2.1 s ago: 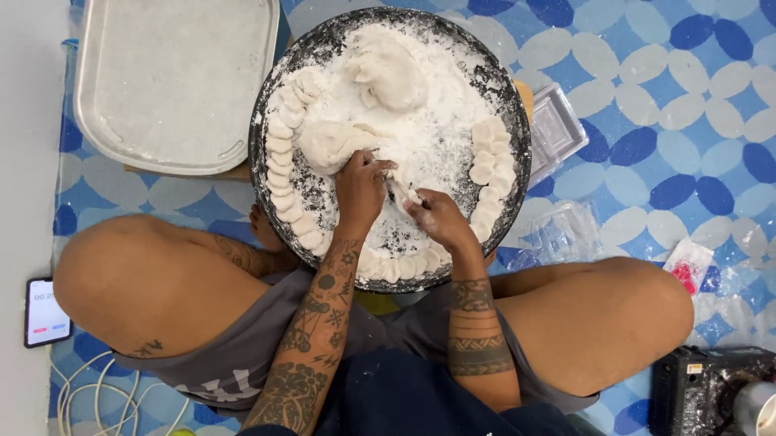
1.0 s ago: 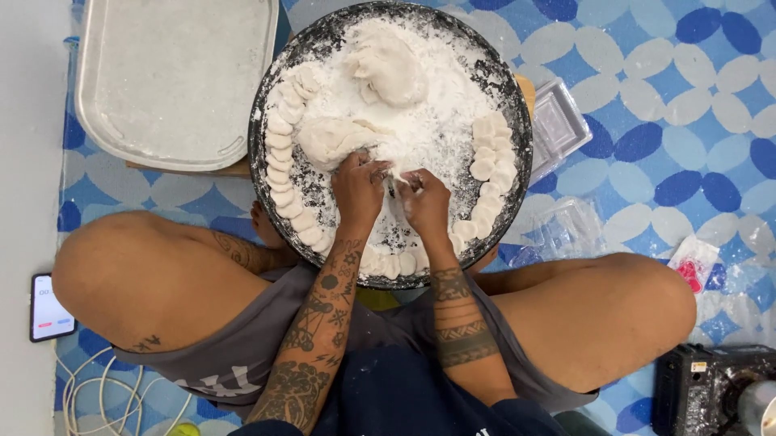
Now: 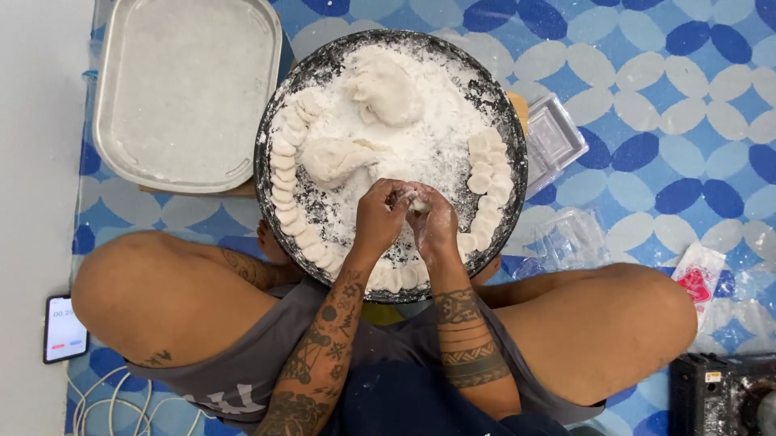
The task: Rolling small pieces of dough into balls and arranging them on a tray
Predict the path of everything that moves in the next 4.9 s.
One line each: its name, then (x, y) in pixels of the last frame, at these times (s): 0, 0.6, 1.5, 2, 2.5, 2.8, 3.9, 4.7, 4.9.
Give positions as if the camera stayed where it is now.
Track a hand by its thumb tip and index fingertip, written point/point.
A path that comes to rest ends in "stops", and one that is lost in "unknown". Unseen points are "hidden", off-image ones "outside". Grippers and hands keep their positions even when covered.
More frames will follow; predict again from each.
small white dough piece: (415, 202) (408, 197) (395, 188) (406, 184) (399, 187) (391, 183) (400, 182) (410, 189) (406, 192)
left hand: (409, 200)/(409, 192) (402, 206)/(410, 187) (389, 191)/(390, 187) (395, 196)/(394, 180) (390, 197)/(397, 190) (395, 199)/(393, 183) (394, 197)/(402, 188) (405, 200)/(410, 182) (404, 199)/(403, 188)
right hand: (425, 198)/(416, 187) (415, 199)/(413, 177) (401, 197)/(407, 179) (415, 190)/(420, 179) (403, 192)/(408, 177) (403, 192)/(406, 179) (405, 190)/(410, 174) (415, 196)/(441, 167) (408, 191)/(411, 178)

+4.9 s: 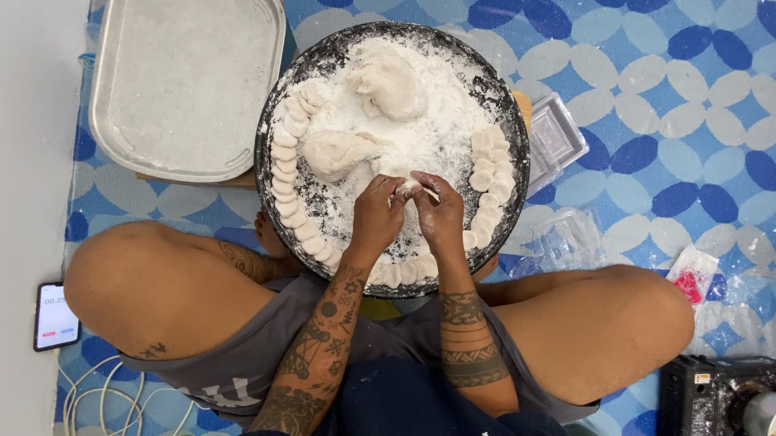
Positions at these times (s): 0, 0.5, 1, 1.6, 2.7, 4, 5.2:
left hand: (407, 194)/(406, 182) (408, 192)/(411, 184) (414, 195)/(409, 181) (398, 194)/(390, 181) (393, 183)/(392, 159) (409, 200)/(408, 170) (397, 176)/(396, 178)

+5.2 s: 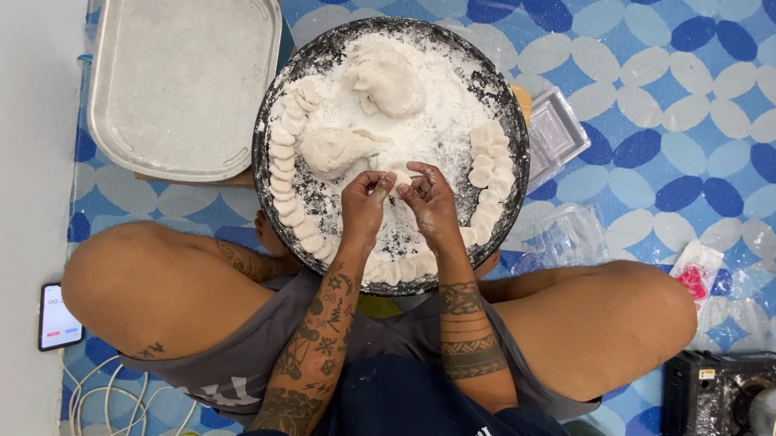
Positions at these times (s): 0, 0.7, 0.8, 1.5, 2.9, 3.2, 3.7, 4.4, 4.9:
small white dough piece: (401, 178) (419, 177) (444, 169) (485, 197) hidden hidden hidden hidden hidden
small white dough piece: hidden hidden hidden hidden hidden (403, 182) (432, 218) (412, 184) (406, 186)
left hand: (394, 175)/(394, 177) (400, 180)/(393, 168) (400, 181)/(392, 170) (383, 184)/(377, 172) (382, 185)/(391, 154) (379, 184)/(389, 159) (380, 178)/(390, 159) (408, 196)/(409, 169) (398, 197)/(401, 180)
right hand: (399, 187)/(410, 166) (426, 179)/(434, 166) (451, 175)/(455, 165) (482, 203)/(492, 192) (398, 178)/(395, 160) (404, 191)/(397, 174) (427, 223)/(422, 209) (423, 189)/(423, 177) (408, 186)/(410, 176)

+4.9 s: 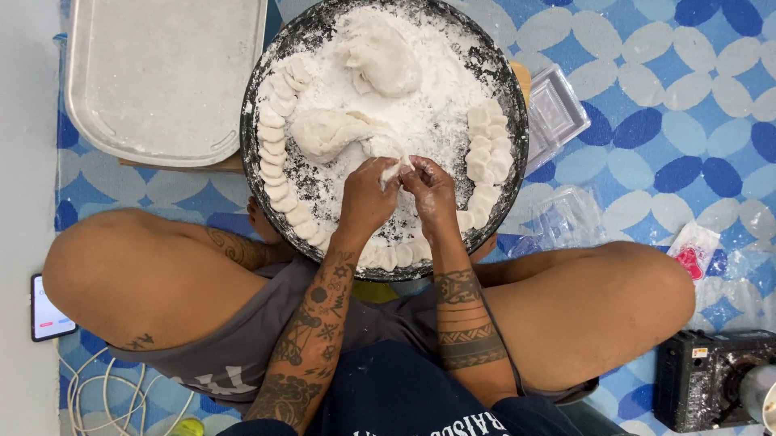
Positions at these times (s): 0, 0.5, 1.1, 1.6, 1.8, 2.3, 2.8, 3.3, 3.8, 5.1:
small white dough piece: (401, 168) (463, 156) (396, 173) (408, 164) (411, 169) (378, 192) (392, 163) (405, 171) (405, 173) (380, 200)
left hand: (394, 180)/(397, 162) (387, 158)/(389, 154) (379, 155)/(365, 141) (387, 172)/(400, 156) (365, 164)/(370, 146) (348, 148)/(345, 135) (380, 175)/(391, 157) (385, 164)/(386, 159) (399, 173)/(400, 163) (352, 163)/(359, 141)
right hand: (404, 169)/(406, 158) (464, 158)/(465, 151) (395, 175)/(400, 166) (402, 166)/(407, 153) (405, 175)/(410, 165) (377, 195)/(380, 191) (394, 168)/(397, 156) (400, 169)/(406, 164) (407, 173)/(405, 170) (374, 206)/(378, 194)

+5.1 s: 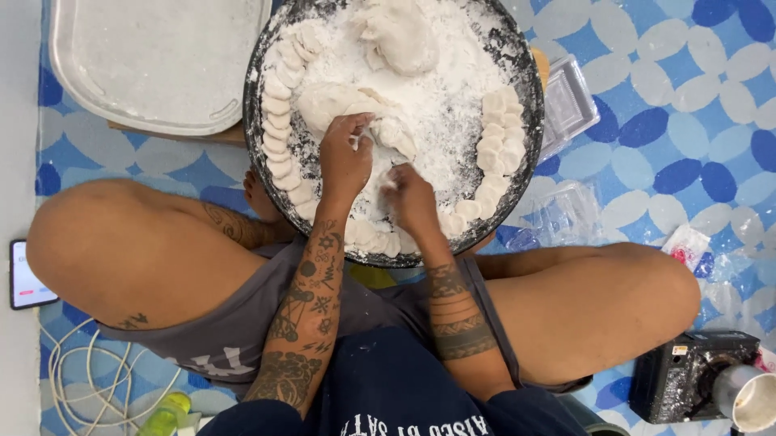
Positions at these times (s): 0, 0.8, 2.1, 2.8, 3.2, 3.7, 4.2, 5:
small white dough piece: (388, 183) (411, 147) (416, 147) (413, 149) (417, 149) (412, 140) (419, 148) (416, 148)
left hand: (363, 141)/(373, 118) (405, 146)/(404, 139) (405, 155)/(407, 145) (416, 150)/(413, 143) (400, 137)/(412, 131) (404, 138)/(401, 134) (409, 145)/(410, 143) (415, 154)/(414, 142)
right hand: (382, 188)/(386, 176) (423, 152)/(416, 146) (423, 148)/(426, 146) (423, 146)/(422, 144) (431, 144)/(430, 147) (412, 148)/(428, 136) (425, 151)/(440, 138) (418, 147)/(421, 143)

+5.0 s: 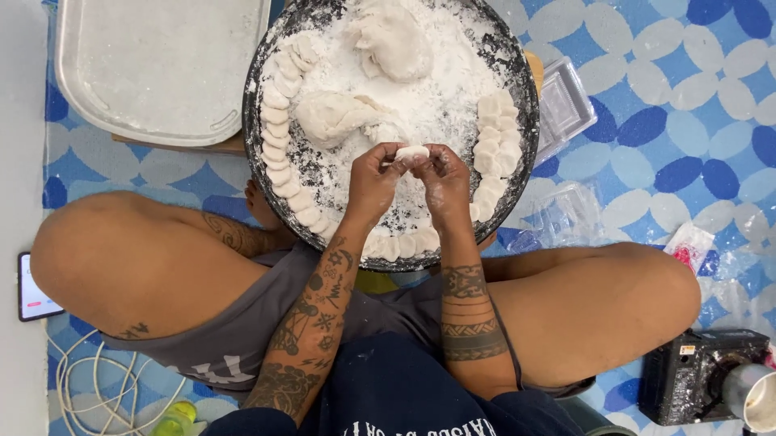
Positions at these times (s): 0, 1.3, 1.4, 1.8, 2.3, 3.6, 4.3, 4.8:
left hand: (411, 159)/(410, 148) (399, 147)/(406, 127) (404, 150)/(412, 133) (403, 146)/(409, 144) (405, 151)/(404, 144) (402, 158)/(409, 133) (409, 159)/(409, 129) (410, 162)/(406, 152)
right hand: (414, 153)/(417, 149) (408, 160)/(412, 149) (417, 157)/(416, 144) (425, 150)/(433, 140) (414, 153)/(417, 145) (427, 149)/(428, 147) (426, 152)/(425, 146) (417, 160)/(422, 138)

